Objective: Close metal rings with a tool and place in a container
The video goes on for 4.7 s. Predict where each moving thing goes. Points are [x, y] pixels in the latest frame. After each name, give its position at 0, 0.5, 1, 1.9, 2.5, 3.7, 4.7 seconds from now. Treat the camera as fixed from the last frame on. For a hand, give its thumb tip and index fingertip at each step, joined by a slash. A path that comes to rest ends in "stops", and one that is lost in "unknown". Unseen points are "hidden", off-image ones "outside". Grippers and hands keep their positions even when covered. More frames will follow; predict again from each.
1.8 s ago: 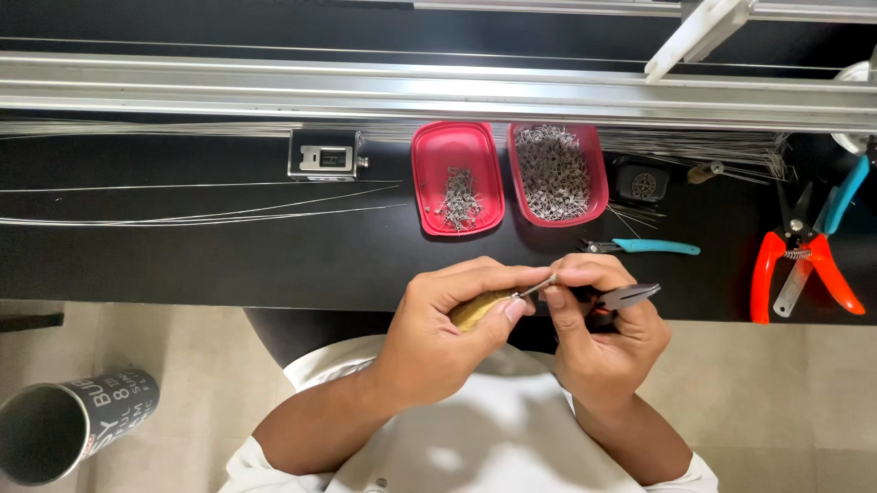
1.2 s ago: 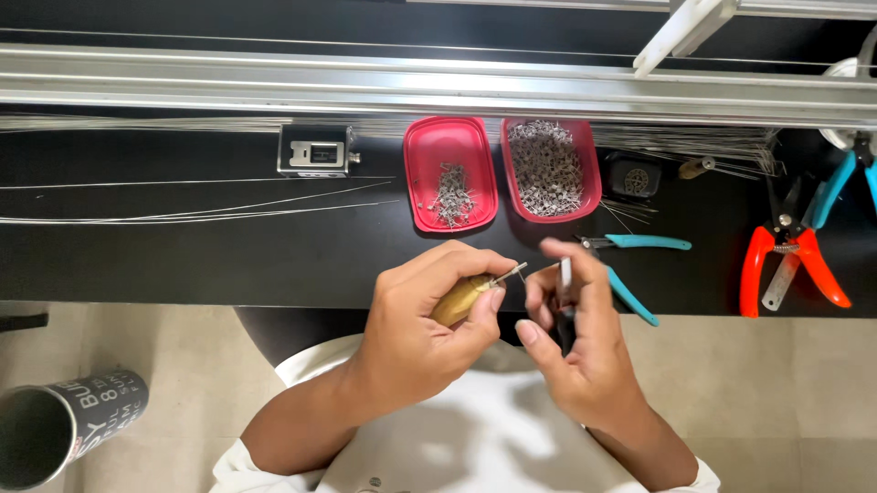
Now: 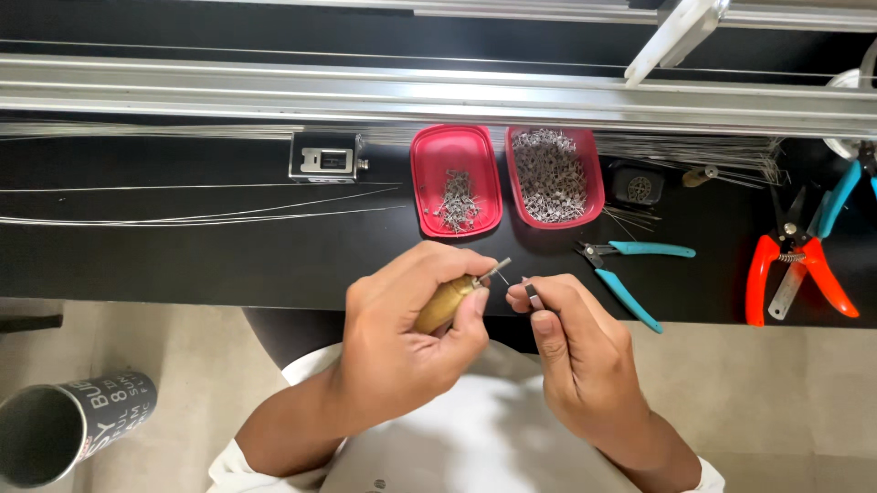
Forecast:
wooden-handled mandrel tool: [451, 299] [477, 318] [466, 311] [469, 309] [480, 233] [430, 166] [461, 156]
black-handled flat-nose pliers: [534, 299] [525, 304] [525, 302] [515, 303] [552, 289] [544, 290] [539, 293]
small metal wire ring: [500, 274] [518, 293] [512, 285] [509, 292] hidden hidden hidden
left hand: [475, 287]/[486, 269] [490, 309]/[508, 291] [495, 300]/[503, 287] [494, 306]/[501, 291] [492, 230]/[507, 215] [419, 180]/[410, 180] [461, 167]/[444, 174]
right hand: [545, 316]/[522, 297] [535, 319]/[514, 307] [536, 317]/[512, 304] [524, 316]/[510, 317] [529, 322]/[526, 283] [530, 312]/[514, 285] [524, 308]/[512, 285]

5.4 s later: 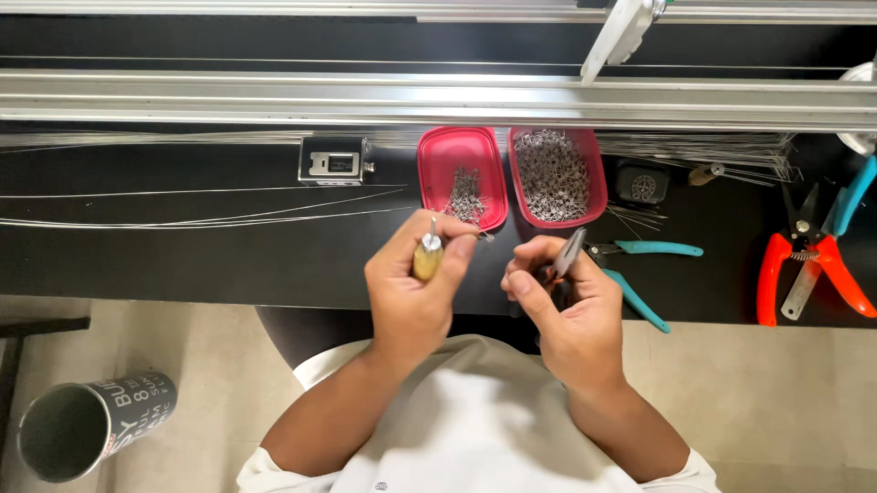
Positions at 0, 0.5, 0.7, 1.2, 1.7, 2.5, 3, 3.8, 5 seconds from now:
wooden-handled mandrel tool: [428, 255] [473, 322] [479, 319] [479, 319] [471, 307] [475, 319] [473, 315] [473, 315] [491, 221]
black-handled flat-nose pliers: [563, 264] [594, 280] [584, 283] [582, 289] [521, 297] [510, 312] [516, 306] [515, 305] [567, 304]
small metal wire ring: [485, 236] [550, 284] [542, 296] [532, 301] [511, 283] [506, 294] [506, 291] [509, 293] [526, 214]
left hand: [466, 227]/[471, 222] [507, 311]/[523, 277] [513, 318]/[534, 291] [512, 319]/[530, 295] [482, 296]/[496, 279] [485, 314]/[492, 294] [486, 308]/[500, 293] [491, 312]/[500, 292] [511, 221]/[524, 219]
right hand: [508, 277]/[511, 257] [561, 282]/[552, 275] [555, 292]/[544, 287] [548, 304]/[543, 296] [529, 316]/[510, 286] [522, 327]/[507, 320] [526, 317]/[509, 309] [523, 317]/[511, 320] [554, 315]/[551, 319]

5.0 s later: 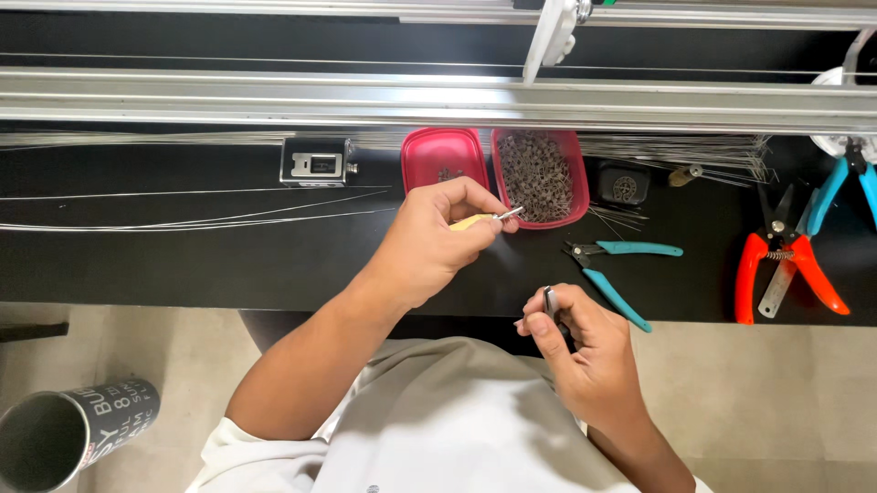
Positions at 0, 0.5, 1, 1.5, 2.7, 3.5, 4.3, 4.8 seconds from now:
wooden-handled mandrel tool: [476, 222] [452, 192] [469, 192] [434, 253] [469, 299] [489, 282] [444, 302] [454, 305]
black-handled flat-nose pliers: [551, 304] [541, 318] [537, 319] [553, 278] [551, 292] [512, 302] [492, 300] [500, 298]
small metal wire ring: hidden hidden hidden [494, 254] [511, 284] [507, 279] [485, 282] [492, 287]
left hand: [495, 222]/[507, 219] [463, 203]/[485, 175] [453, 205]/[449, 208] [478, 244]/[486, 247] [497, 297]/[513, 285] [479, 293]/[496, 274] [466, 294]/[479, 284] [479, 299]/[486, 285]
right hand: [538, 315]/[536, 318] [519, 327]/[524, 328] [510, 327]/[515, 324] [503, 272]/[509, 269] [513, 312]/[538, 247] [525, 303]/[500, 306] [503, 312]/[487, 299] [508, 310]/[495, 309]

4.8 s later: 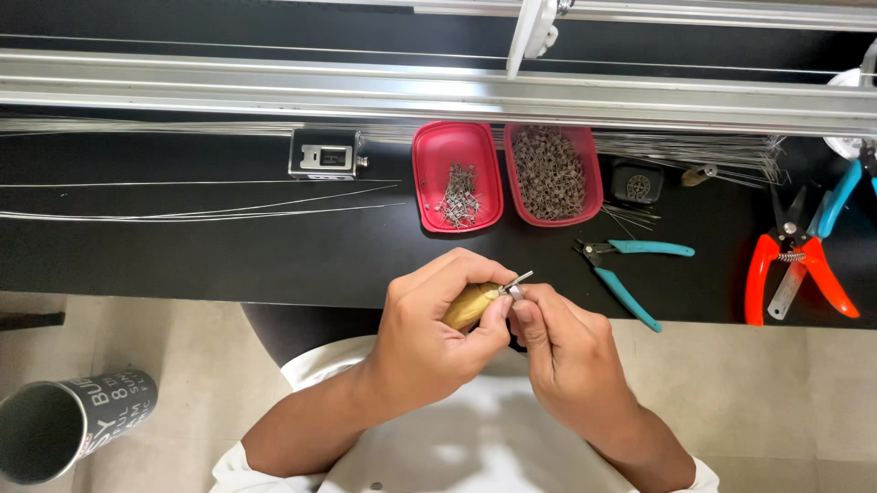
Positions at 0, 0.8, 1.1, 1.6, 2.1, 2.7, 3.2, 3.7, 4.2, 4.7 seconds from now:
wooden-handled mandrel tool: [474, 303] [454, 250] [475, 196] [496, 195] [489, 211] [418, 191] [467, 289] [465, 312] [453, 300] [470, 299]
black-handled flat-nose pliers: [517, 296] [557, 282] [570, 300] [579, 294] [567, 291] [563, 280] [589, 275] [572, 284] [525, 290] [510, 293]
small metal wire ring: [511, 285] [495, 236] hidden hidden hidden hidden hidden hidden hidden hidden
small metal wire ring: hidden hidden hidden hidden hidden hidden [538, 270] [521, 287] [499, 275] [500, 280]
left hand: [499, 297]/[507, 283] [483, 256]/[496, 239] [486, 203]/[514, 157] [472, 205]/[477, 207] [486, 209]/[469, 219] [460, 189]/[465, 202] [499, 282]/[498, 247] [498, 310]/[518, 283] [477, 292]/[489, 269] [478, 291]/[490, 276]
right hand: [526, 308]/[511, 307] [556, 298]/[532, 303] [555, 327]/[537, 288] [564, 322]/[542, 292] [544, 309]/[533, 289] [527, 288]/[524, 277] [544, 273]/[544, 270] [530, 287]/[530, 283] [525, 309]/[513, 276] [519, 307]/[498, 292]

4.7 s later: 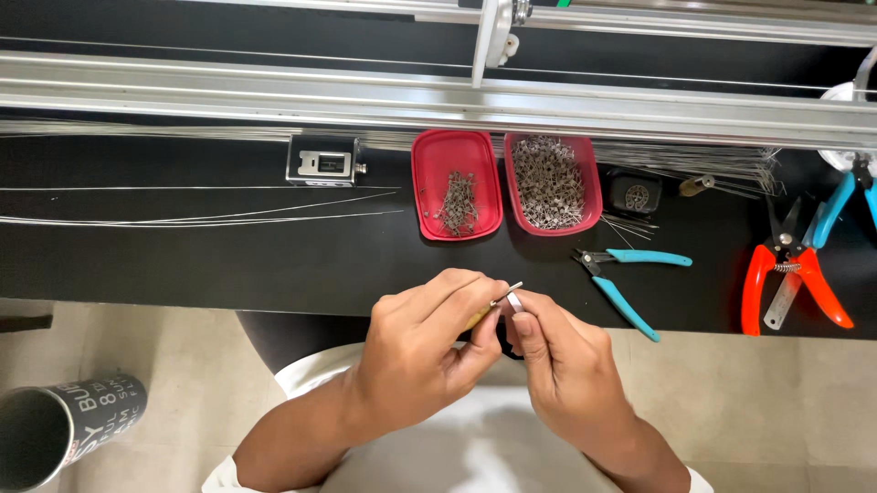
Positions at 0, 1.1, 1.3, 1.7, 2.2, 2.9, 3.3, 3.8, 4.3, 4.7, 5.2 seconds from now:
wooden-handled mandrel tool: [480, 312] [479, 318] [473, 317] [481, 260] [452, 210] [460, 205] [467, 193] [430, 232] [474, 315] [482, 319] [464, 312]
black-handled flat-nose pliers: [517, 304] [519, 312] [522, 310] [562, 299] [554, 312] [551, 314] [544, 319] [568, 282] [590, 292] [589, 296] [553, 306]
small metal wire ring: [508, 292] [514, 302] [517, 298] [513, 249] hidden hidden hidden hidden hidden hidden hidden
small metal wire ring: hidden hidden hidden hidden hidden hidden hidden [494, 239] [550, 284] [553, 297] [519, 288]
left hand: [488, 304]/[500, 289] [504, 318]/[512, 300] [498, 316]/[511, 299] [499, 263]/[509, 250] [448, 218]/[451, 217] [470, 212]/[469, 203] [468, 206]/[454, 212] [478, 226]/[479, 229] [511, 312]/[526, 267] [518, 317]/[540, 297] [495, 307]/[512, 288]
right hand: [527, 319]/[505, 304] [530, 323]/[515, 339] [531, 322]/[512, 326] [556, 312]/[538, 318] [537, 323]/[543, 330] [530, 325]/[536, 331] [522, 327]/[528, 333] [525, 285]/[523, 279] [552, 287]/[547, 282] [559, 299]/[553, 291] [519, 337]/[532, 275]

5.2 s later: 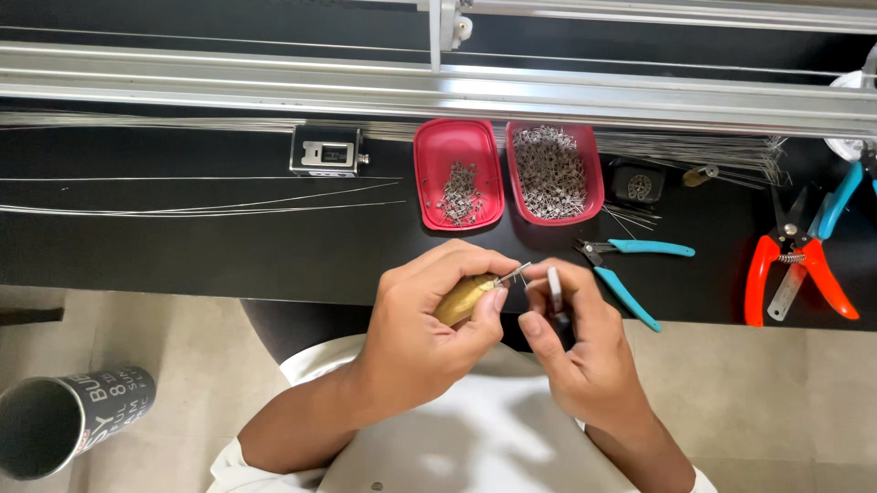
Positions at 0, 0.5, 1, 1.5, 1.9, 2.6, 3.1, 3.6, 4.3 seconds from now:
wooden-handled mandrel tool: [467, 297] [474, 304] [490, 287] [476, 296] [464, 303] [461, 297] [486, 292] [460, 295] [470, 304]
black-handled flat-nose pliers: [556, 294] [531, 296] [532, 294] [518, 290] [537, 289] [522, 287] [516, 288] [515, 287] [512, 296]
small metal wire ring: [522, 274] [525, 284] [522, 268] [515, 275] [515, 279] [512, 274] [510, 276] [504, 270] [507, 287]
left hand: [498, 293]/[515, 274] [504, 298]/[520, 279] [501, 287]/[519, 266] [500, 291]/[508, 274] [490, 296]/[504, 277] [489, 290]/[499, 274] [492, 286]/[500, 275] [483, 284]/[496, 268] [490, 303]/[500, 283]
right hand: [523, 325]/[535, 264] [540, 311]/[520, 299] [538, 308]/[516, 294] [531, 308]/[512, 298] [541, 302]/[519, 300] [529, 300]/[509, 303] [525, 302]/[506, 298] [524, 300]/[504, 289] [521, 310]/[508, 313]

